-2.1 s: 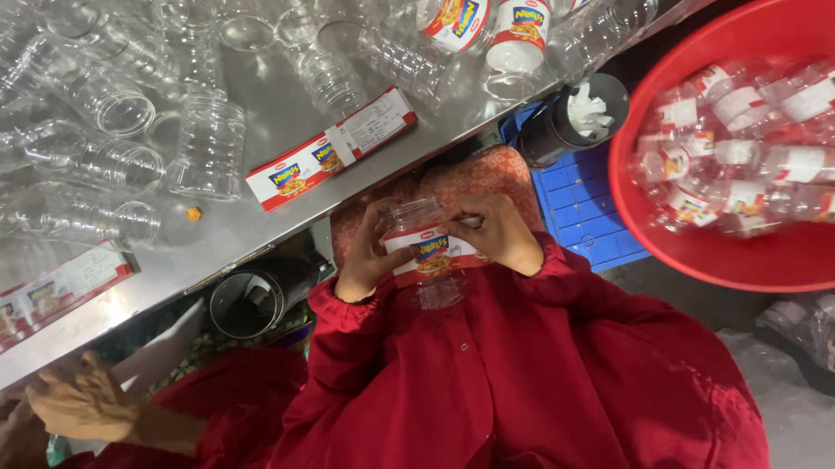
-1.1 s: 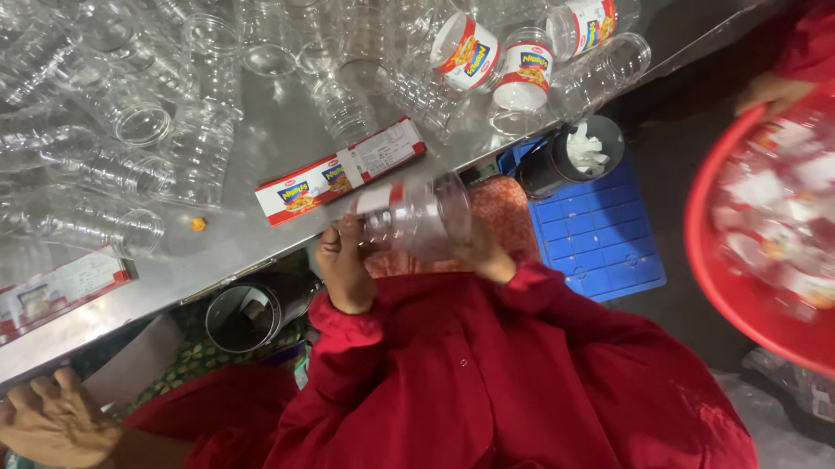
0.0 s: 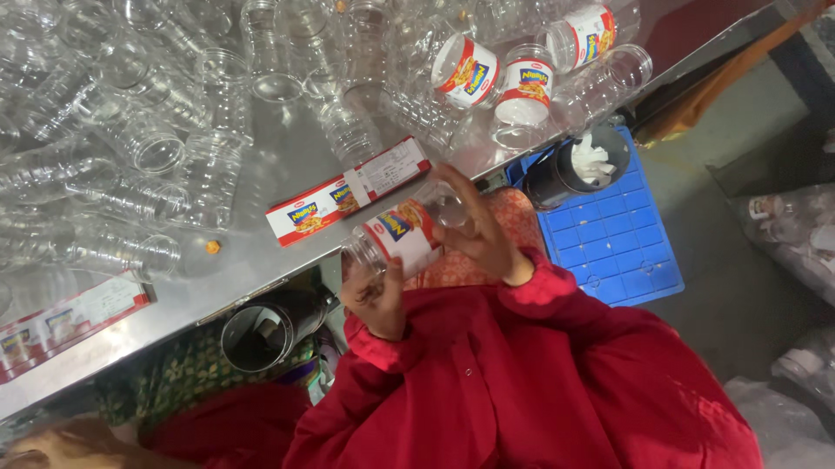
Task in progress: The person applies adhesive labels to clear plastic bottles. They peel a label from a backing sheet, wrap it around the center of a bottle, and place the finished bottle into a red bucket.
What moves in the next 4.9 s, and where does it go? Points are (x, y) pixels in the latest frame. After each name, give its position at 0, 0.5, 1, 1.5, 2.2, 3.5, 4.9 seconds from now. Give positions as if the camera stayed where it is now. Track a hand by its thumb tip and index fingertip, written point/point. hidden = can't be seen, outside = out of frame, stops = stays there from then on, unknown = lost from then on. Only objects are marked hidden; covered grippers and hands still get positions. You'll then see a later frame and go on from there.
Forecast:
clear plastic bottle with red and white label: (407, 234) (461, 55) outside stops
red and white adhesive label: hidden hidden hidden (359, 202) (346, 214) (425, 231) (375, 237)
left hand: (395, 261)/(392, 273) (361, 230)/(341, 216) (403, 204)/(369, 173) (396, 208)/(374, 172) (373, 221)/(358, 178) (425, 260)/(424, 225) (352, 246)/(311, 224)
right hand: (434, 236)/(441, 172) (480, 100)/(502, 51) (522, 67)/(514, 44) (425, 192)/(414, 176) (408, 211)/(408, 206) (447, 224)/(436, 215) (436, 274)/(425, 249)

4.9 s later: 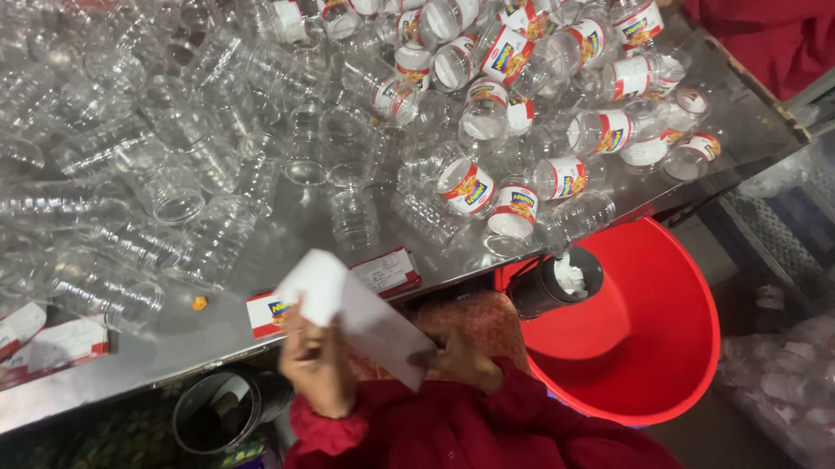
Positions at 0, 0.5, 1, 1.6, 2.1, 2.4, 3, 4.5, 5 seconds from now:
clear plastic bottle: (355, 219) (355, 219) (355, 219) (355, 219) (355, 219) (355, 219) (355, 219) (355, 219) (322, 215)
red and white adhesive label: (359, 317) (412, 320) (395, 299) (422, 321) (428, 283) (421, 282) (422, 287) (420, 325) (454, 326)
left hand: (338, 321)/(304, 296) (410, 345)/(401, 297) (413, 340)/(389, 301) (418, 349)/(404, 309) (460, 347)/(417, 286) (456, 350)/(411, 289) (441, 335)/(404, 291) (383, 323)/(396, 292) (307, 244)/(324, 238)
right hand: (413, 360)/(405, 334) (419, 353)/(430, 328) (430, 330)/(422, 323) (454, 316)/(451, 326) (465, 310)/(463, 314) (460, 306)/(458, 315) (465, 304)/(460, 313) (432, 343)/(427, 325) (467, 303)/(470, 314)

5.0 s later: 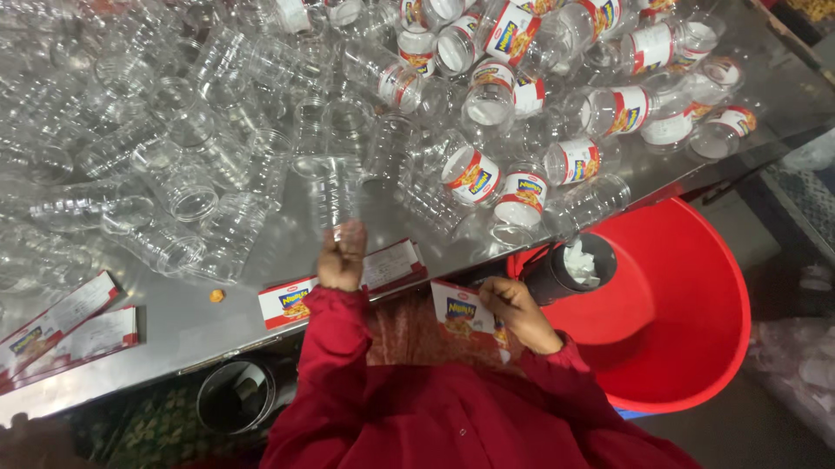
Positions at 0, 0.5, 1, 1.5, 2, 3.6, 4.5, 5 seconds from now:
clear plastic bottle: (337, 202) (433, 356) (449, 348) (449, 351) (444, 347) (432, 295) (526, 141) (568, 72)
red and white adhesive label: (467, 317) (498, 332) (462, 361) (453, 357) (440, 348) (420, 300) (519, 149) (567, 76)
left hand: (323, 230)/(340, 224) (404, 324)/(406, 329) (441, 360)/(436, 308) (437, 358)/(435, 308) (427, 359)/(418, 307) (410, 318)/(407, 325) (394, 292)/(370, 268) (408, 280)/(388, 241)
right hand: (481, 294)/(483, 305) (503, 305)/(504, 307) (473, 334)/(477, 330) (470, 331)/(476, 324) (463, 330)/(457, 320) (453, 301)/(475, 267) unknown

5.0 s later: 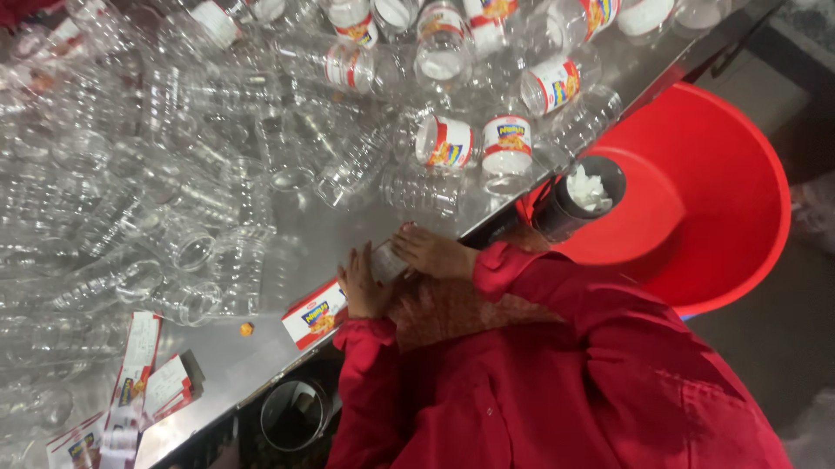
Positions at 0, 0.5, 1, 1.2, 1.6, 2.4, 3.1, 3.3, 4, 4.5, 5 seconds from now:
red and white adhesive label: (352, 289) (352, 289) (344, 285) (343, 277) (380, 232) (473, 220) (456, 231) (431, 303) (399, 317) (402, 320) (412, 289)
left hand: (400, 272)/(368, 240) (400, 278)/(371, 244) (384, 270)/(364, 234) (394, 264)/(362, 232) (377, 259)/(350, 228) (370, 262)/(348, 230) (400, 269)/(355, 242) (434, 285)/(420, 260) (421, 272)/(416, 261) stops
right hand: (413, 264)/(392, 245) (418, 267)/(411, 260) (415, 265)/(399, 255) (412, 259)/(401, 252) (420, 217)/(415, 213) (482, 180)/(483, 179) (470, 193)/(469, 190) (440, 256)/(434, 242) (418, 267)/(407, 257) (412, 275)/(401, 263) (437, 235)/(435, 242)

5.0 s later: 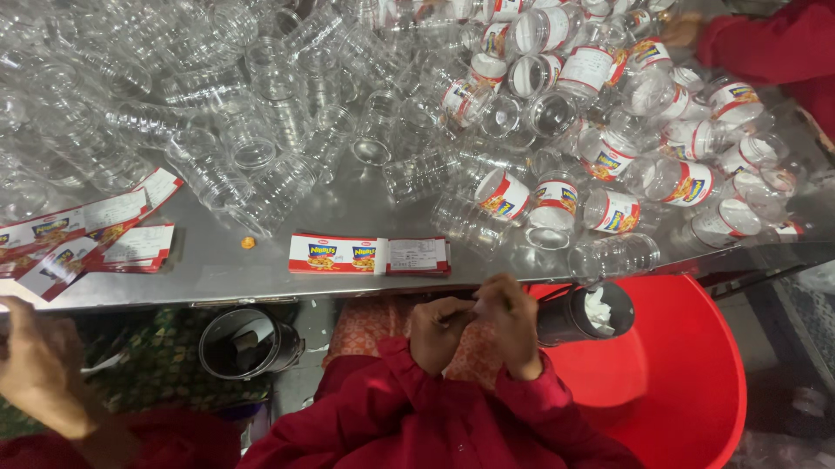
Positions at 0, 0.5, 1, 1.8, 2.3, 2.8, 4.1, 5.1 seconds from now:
clear plastic bottle: (279, 191) (279, 191) (279, 191) (279, 191) (279, 191) (279, 191) hidden (371, 229)
red and white adhesive label: (467, 319) (417, 279) (447, 308) (446, 299) (438, 299) (437, 302) (440, 320) (487, 307)
left hand: (472, 313)/(474, 303) (407, 282)/(392, 253) (441, 330)/(442, 276) (451, 328)/(444, 281) (425, 317)/(427, 278) (404, 313)/(415, 277) (316, 215)/(276, 175) (404, 279)/(346, 245)
right hand: (497, 290)/(491, 295) (449, 336)/(442, 311) (445, 331)/(461, 308) (456, 323)/(459, 321) (566, 289)/(563, 290) (590, 307)/(587, 297) (456, 308)/(454, 310) (505, 301)/(498, 307)

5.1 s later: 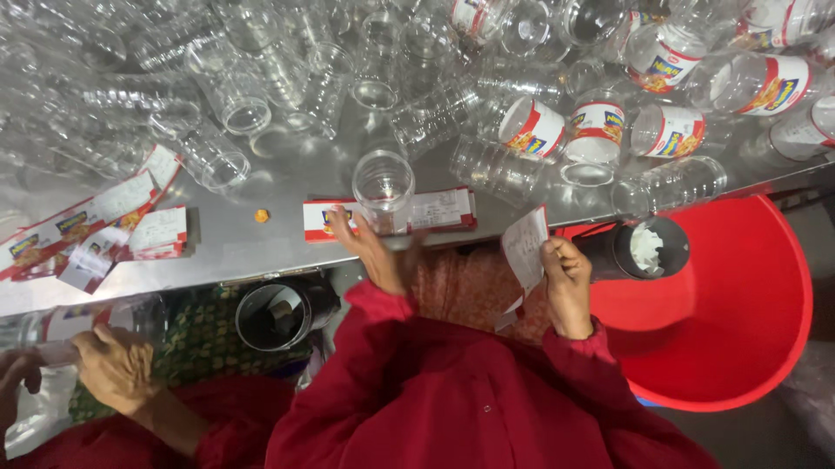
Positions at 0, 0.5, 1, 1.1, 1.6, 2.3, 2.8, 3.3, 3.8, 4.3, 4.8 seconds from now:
clear plastic bottle: (384, 190) (389, 181) (389, 181) (389, 181) (450, 267) (482, 325) (479, 325) (462, 299) (451, 246) (474, 263) (473, 269)
red and white adhesive label: (526, 254) (544, 232) (475, 292) (502, 282) (574, 295) (491, 330) (480, 329) (452, 280) (452, 272) (468, 268) (461, 271)
left hand: (431, 233)/(361, 207) (472, 293)/(468, 292) (430, 274)/(415, 232) (401, 219)/(337, 171) (433, 241)/(424, 218) (466, 329)/(468, 274) (467, 328)/(467, 277) (424, 269)/(426, 275) (415, 258)/(418, 264) (446, 293)/(442, 297) (410, 284)/(411, 280)
right hand: (546, 246)/(538, 254) (563, 254)/(576, 238) (505, 281)/(506, 275) (531, 266)/(531, 264) (578, 279)/(577, 277) (508, 316)/(512, 311) (504, 312)/(516, 298) (502, 321)/(493, 278) (490, 330)/(478, 298) (488, 282)/(499, 266) (503, 292)/(519, 221)

